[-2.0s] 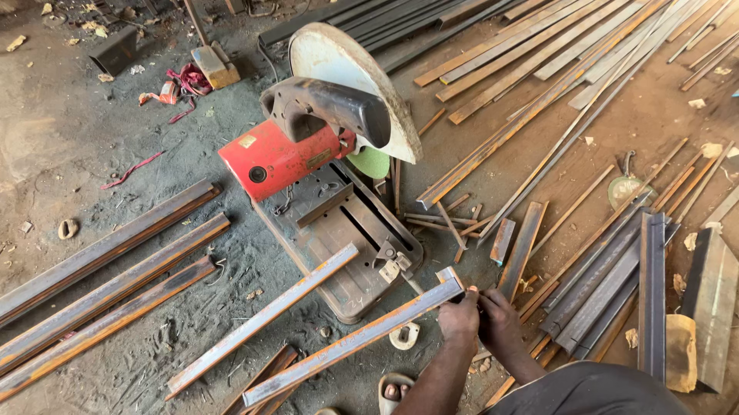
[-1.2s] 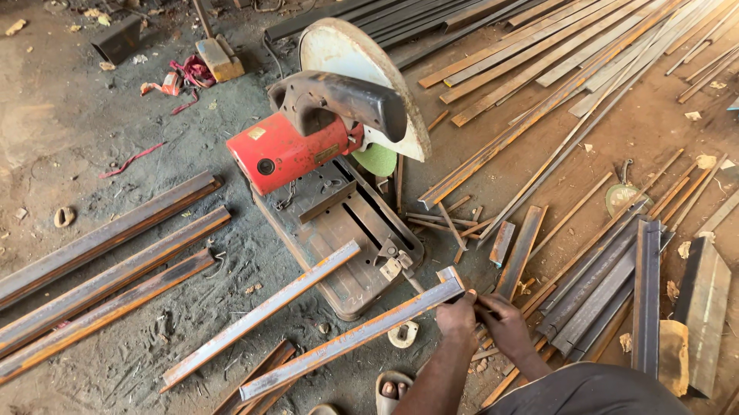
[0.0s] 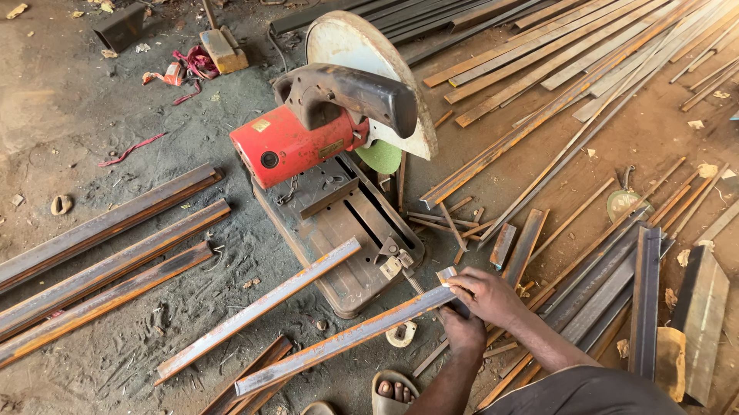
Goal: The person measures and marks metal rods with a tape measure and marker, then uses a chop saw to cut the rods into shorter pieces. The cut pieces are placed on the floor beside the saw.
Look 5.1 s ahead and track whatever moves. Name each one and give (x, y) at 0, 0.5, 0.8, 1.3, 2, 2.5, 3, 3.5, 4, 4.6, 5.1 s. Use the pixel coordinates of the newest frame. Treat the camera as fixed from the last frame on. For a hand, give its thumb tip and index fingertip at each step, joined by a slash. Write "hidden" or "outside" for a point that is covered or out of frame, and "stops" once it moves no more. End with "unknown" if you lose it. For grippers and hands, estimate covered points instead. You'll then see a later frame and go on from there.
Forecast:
long grey rusty angle iron: (346, 340) (345, 342) (344, 342) (344, 343) (350, 338) (348, 348) (356, 338) (338, 343) (343, 354) (340, 359) (339, 359)
short angle iron offcut: (454, 289) (452, 289) (452, 289) (451, 290) (462, 291) (471, 325) (357, 336) (338, 349) (344, 364) stops
white chalk stick: (455, 287) (456, 289) (456, 289) (452, 290) (460, 260) (410, 273) (424, 268) (466, 259) (452, 292) (446, 294) (445, 295)
left hand: (473, 311)/(456, 305) (472, 310)/(459, 305) (474, 311)/(457, 304) (475, 316)/(458, 304) (480, 315)/(454, 306) (468, 351)/(464, 337) (345, 349)/(335, 331) (333, 358)/(326, 334) (328, 372)/(325, 350) stops
right hand: (452, 295)/(449, 284) (450, 294)/(448, 285) (450, 295)/(449, 284) (448, 296)/(448, 291) (467, 261)/(462, 260) (431, 286)/(411, 287) (438, 287)/(420, 273) (460, 267)/(457, 261) (447, 297)/(443, 295) stops

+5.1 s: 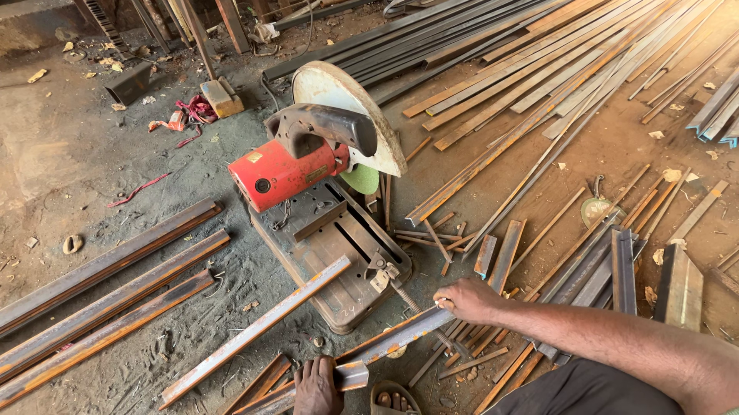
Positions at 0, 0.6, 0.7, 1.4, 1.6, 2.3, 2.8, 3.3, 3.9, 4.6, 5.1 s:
long grey rusty angle iron: (344, 367) (343, 366) (342, 364) (346, 363) (346, 362) (350, 359) (324, 324) (299, 290) (354, 336) (363, 332) (356, 334)
short angle iron offcut: (349, 376) (349, 374) (349, 374) (353, 373) (353, 371) (358, 375) (304, 299) (252, 226) (312, 279) (391, 347) (465, 296)
white chalk stick: (441, 301) (445, 308) (446, 309) (446, 301) (446, 301) (453, 275) (445, 244) (492, 233) (488, 251) (482, 266) (477, 294)
left hand: (333, 387)/(330, 364) (333, 382)/(332, 366) (333, 380)/(333, 365) (337, 380)/(334, 362) (339, 379)/(335, 361) (340, 368)/(332, 351) unknown
right hand: (440, 304)/(437, 302) (450, 309)/(440, 308) (451, 318)/(448, 316) (447, 304)/(440, 300) (450, 305)/(444, 300) (454, 279)/(450, 276) (454, 248)/(442, 249) (501, 231)/(490, 229) (500, 252)/(491, 249) (484, 269)/(480, 269) (477, 298)/(480, 292)

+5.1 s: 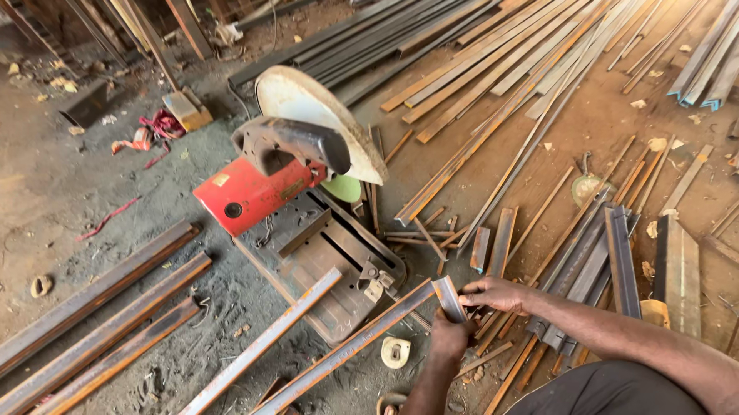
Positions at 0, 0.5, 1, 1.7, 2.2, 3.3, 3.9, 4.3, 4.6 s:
long grey rusty angle iron: (341, 354) (338, 361) (333, 365) (334, 363) (331, 365) (333, 365) (334, 363) (326, 364) (328, 360)
short angle iron offcut: (450, 300) (441, 296) (433, 296) (430, 296) (432, 296) (432, 296) (446, 305) (422, 347) (359, 362)
white chalk stick: (463, 295) (449, 294) (450, 288) (435, 296) (433, 300) (433, 304) (436, 287) (446, 270) (444, 289)
left hand: (478, 325)/(462, 312) (468, 314)/(446, 309) (458, 310)/(440, 307) (454, 312)/(442, 310) (456, 320)/(443, 313) (454, 322)/(439, 309) (466, 324)/(451, 313) (413, 370)/(406, 354) (343, 375)/(335, 356)
right hand: (463, 301)/(466, 292) (447, 299)/(451, 286) (448, 290)/(443, 282) (441, 303)/(433, 292) (437, 306)/(433, 299) (439, 311)/(435, 304) (443, 287)/(441, 283) (451, 276)/(445, 268) (447, 296)/(446, 288)

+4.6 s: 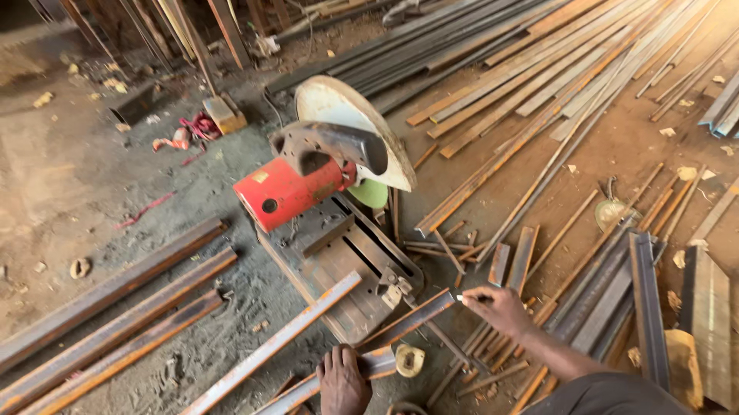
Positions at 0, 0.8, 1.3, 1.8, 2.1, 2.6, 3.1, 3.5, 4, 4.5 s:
long grey rusty angle iron: (344, 359) (343, 356) (342, 358) (342, 359) (344, 360) (349, 351) (349, 355) (300, 391) outside outside
short angle iron offcut: (374, 363) (375, 355) (374, 356) (374, 356) (374, 357) (379, 356) (372, 367) (328, 394) outside (211, 379)
white chalk stick: (462, 297) (450, 308) (449, 309) (449, 313) (467, 322) (466, 329) (460, 340) stops
left hand: (358, 375)/(351, 356) (353, 359)/(353, 348) (348, 361)/(352, 350) (349, 361)/(351, 351) (351, 363)/(353, 352) (357, 359)/(356, 342) (351, 364)/(353, 351) (303, 411)/(305, 386) outside (191, 396)/(189, 394)
right hand: (465, 305)/(464, 297) (454, 318)/(454, 311) (452, 317)/(453, 312) (449, 323)/(453, 321) (467, 328)/(468, 324) (467, 334)/(469, 327) (459, 341)/(455, 334) (459, 337)/(455, 327) (460, 339)/(455, 330) (460, 341)/(453, 332)

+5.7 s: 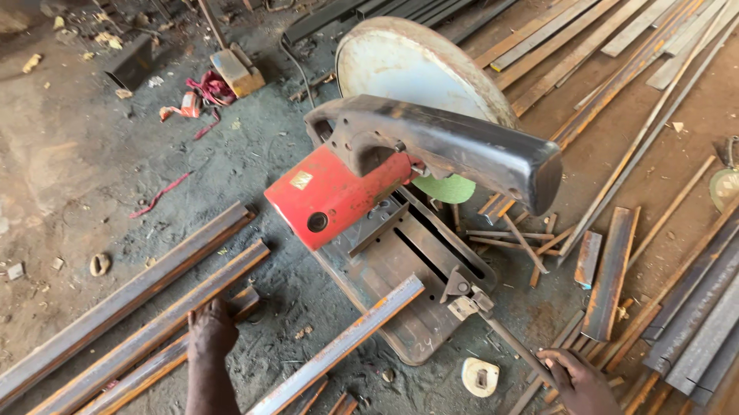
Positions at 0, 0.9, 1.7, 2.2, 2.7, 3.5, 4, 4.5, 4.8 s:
long dark rusty angle iron: (165, 360) outside (415, 374) (410, 371) (419, 377) (424, 375) (426, 370) stops
short angle iron offcut: (240, 304) outside (535, 343) (550, 326) (542, 318) (527, 316) (534, 311) stops
left hand: (227, 318)/(223, 303) outside/(376, 393) (512, 341)/(511, 326) (546, 356)/(525, 322) (485, 351)/(458, 324) (492, 353)/(466, 322) (558, 340)/(522, 343) (560, 338)/(526, 343) (563, 333)/(522, 333)
right hand: (553, 362)/(544, 353) (566, 345)/(560, 338) (562, 347)/(556, 335) (542, 347)/(534, 339) (558, 313)/(535, 308) (546, 315)/(529, 307) (550, 310)/(533, 318) (546, 311)/(532, 312) (549, 308)/(535, 306)

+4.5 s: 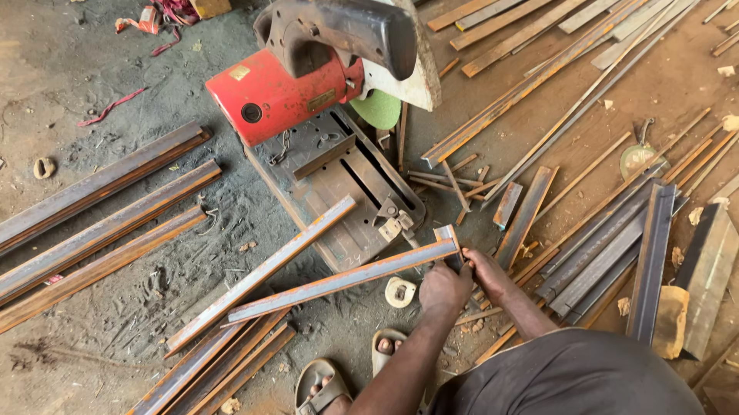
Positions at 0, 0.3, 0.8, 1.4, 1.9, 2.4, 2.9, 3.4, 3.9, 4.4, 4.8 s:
short angle iron offcut: (450, 249) (453, 249) (452, 246) (450, 249) (449, 249) (450, 249) (455, 252) (469, 275) (474, 290) stops
white chalk stick: hidden hidden (460, 228) (445, 240) (443, 241) (445, 241) (468, 240) (478, 263) (453, 243) (451, 254) (450, 256)
left hand: (468, 264)/(442, 272) (471, 261)/(440, 265) (469, 266)/(449, 273) (471, 266)/(455, 279) (470, 267)/(454, 278) (468, 267)/(455, 277) (471, 270)/(453, 276) (386, 289)/(365, 258) (339, 297)/(336, 274) (341, 303)/(338, 278) (342, 305)/(338, 278)
right hand: (466, 252)/(456, 255) (468, 249)/(458, 248) (461, 237)/(461, 224) (448, 250)/(446, 237) (447, 251)/(443, 236) (446, 251)/(443, 242) (474, 244)/(469, 239) (483, 259)/(484, 254) (459, 250)/(458, 243) (452, 257)/(450, 251) (451, 262)/(450, 255)

